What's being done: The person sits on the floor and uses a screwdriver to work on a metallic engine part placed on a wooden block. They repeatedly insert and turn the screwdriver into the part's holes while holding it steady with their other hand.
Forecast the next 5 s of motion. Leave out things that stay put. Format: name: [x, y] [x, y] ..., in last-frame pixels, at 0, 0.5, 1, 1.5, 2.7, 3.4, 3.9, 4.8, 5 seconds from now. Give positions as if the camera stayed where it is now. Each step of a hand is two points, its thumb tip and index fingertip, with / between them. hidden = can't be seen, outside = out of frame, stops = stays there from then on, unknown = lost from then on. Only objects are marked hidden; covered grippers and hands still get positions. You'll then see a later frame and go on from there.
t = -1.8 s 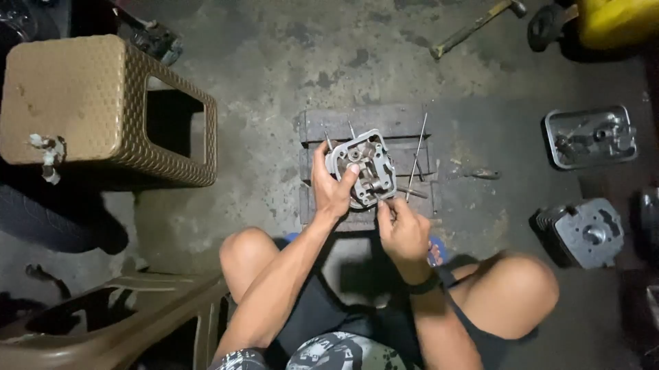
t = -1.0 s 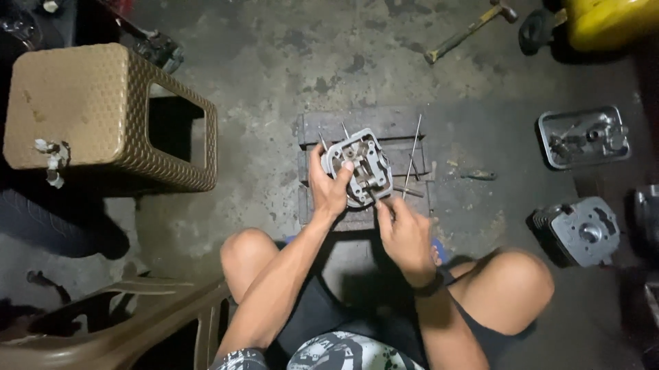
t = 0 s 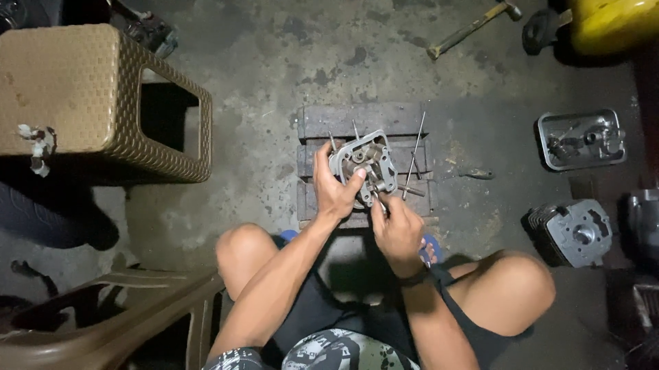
right hand: [376, 202]/[379, 199] [385, 205]/[387, 208] [385, 208]/[388, 211] [389, 206]/[391, 208] [382, 204]/[386, 207] [382, 205]/[388, 209] [380, 199]/[384, 203] [379, 199]/[384, 200] [381, 203]/[384, 206]

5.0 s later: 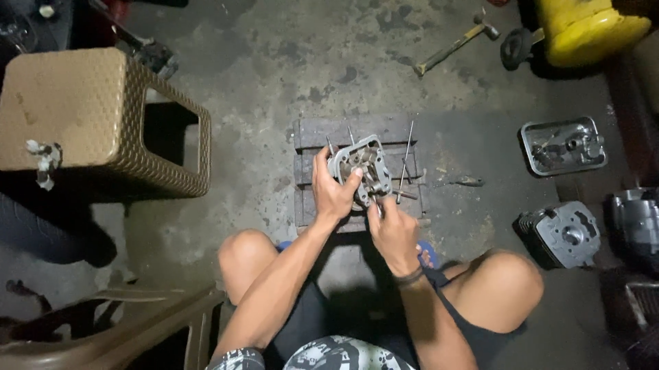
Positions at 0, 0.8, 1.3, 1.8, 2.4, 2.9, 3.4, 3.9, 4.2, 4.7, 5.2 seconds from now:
silver engine cylinder head with studs: [360, 171] [361, 172] [353, 171] [352, 167] [351, 164] [349, 156] [351, 151] [363, 150] stops
dark metal screwdriver: [377, 207] [380, 207] [375, 205] [379, 196] [388, 184] [388, 166] [379, 162] [389, 160] [390, 159] [395, 160] [390, 164]
left hand: [360, 175]/[335, 150] [362, 176]/[334, 151] [346, 168]/[327, 148] [341, 161]/[324, 147] [338, 150]/[322, 145] [333, 131]/[318, 140] [338, 126]/[322, 135] [344, 127]/[336, 132] stops
right hand: [374, 207]/[377, 209] [376, 207]/[380, 212] [376, 210]/[381, 212] [373, 199]/[376, 197] [385, 188]/[382, 184] [389, 169]/[383, 166] [374, 166]/[373, 160] [383, 164]/[383, 161] [385, 162]/[387, 160] [395, 165]/[395, 160] [388, 170]/[386, 164]

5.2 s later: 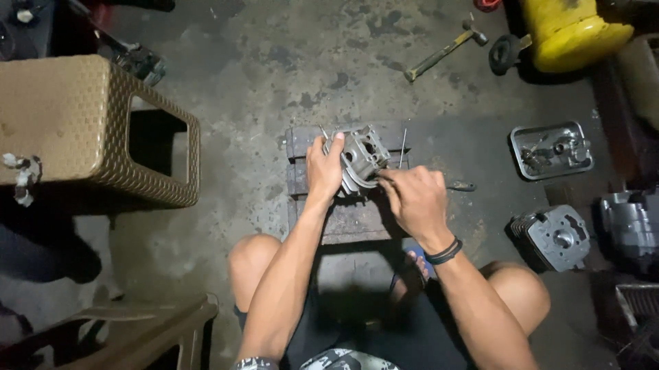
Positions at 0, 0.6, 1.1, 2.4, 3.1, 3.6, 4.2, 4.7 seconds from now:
dark metal screwdriver: [385, 175] [392, 172] [383, 175] [383, 178] [379, 183] [373, 184] [376, 185] [379, 183]
left hand: [340, 137]/[331, 143] [343, 137]/[332, 143] [340, 137]/[326, 141] [338, 138]/[327, 140] [331, 144]/[324, 142] stops
right hand: [384, 181]/[382, 175] [391, 174]/[392, 168] [384, 181]/[382, 175] [382, 185]/[381, 178] [382, 189]/[381, 185] stops

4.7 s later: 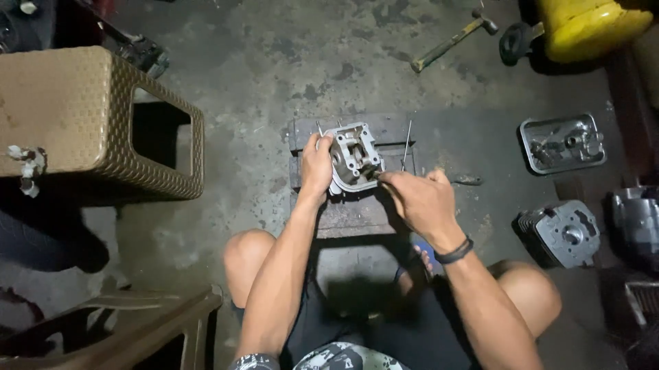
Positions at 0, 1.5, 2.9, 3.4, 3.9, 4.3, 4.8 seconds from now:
dark metal screwdriver: [383, 177] [399, 173] [418, 171] [398, 180] [384, 176] stops
right hand: [387, 186]/[384, 180] [404, 183]/[398, 177] [419, 176]/[418, 165] [393, 182]/[391, 175] [384, 182]/[380, 172] stops

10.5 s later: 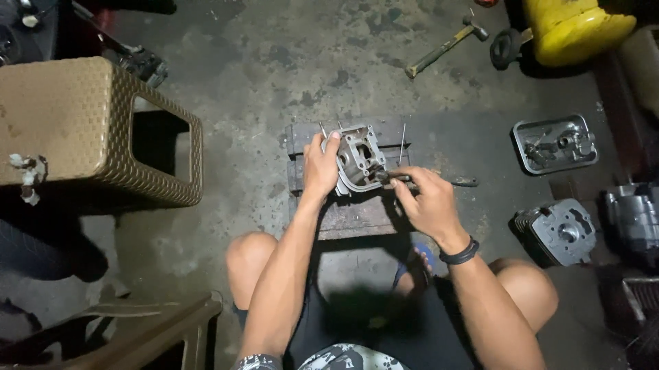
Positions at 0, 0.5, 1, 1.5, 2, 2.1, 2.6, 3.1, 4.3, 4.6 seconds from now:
dark metal screwdriver: [397, 178] [385, 180] [391, 182] [383, 178] [383, 175] [384, 177] [383, 176] [382, 174] [374, 180] [377, 178]
right hand: [394, 182]/[392, 175] [381, 187]/[387, 181] [393, 186]/[397, 188] [382, 184]/[385, 179] [382, 180]/[384, 176] [381, 183]/[386, 180] [381, 182]/[388, 184] [381, 179]/[389, 182] [374, 186]/[380, 189] [379, 183]/[388, 189]

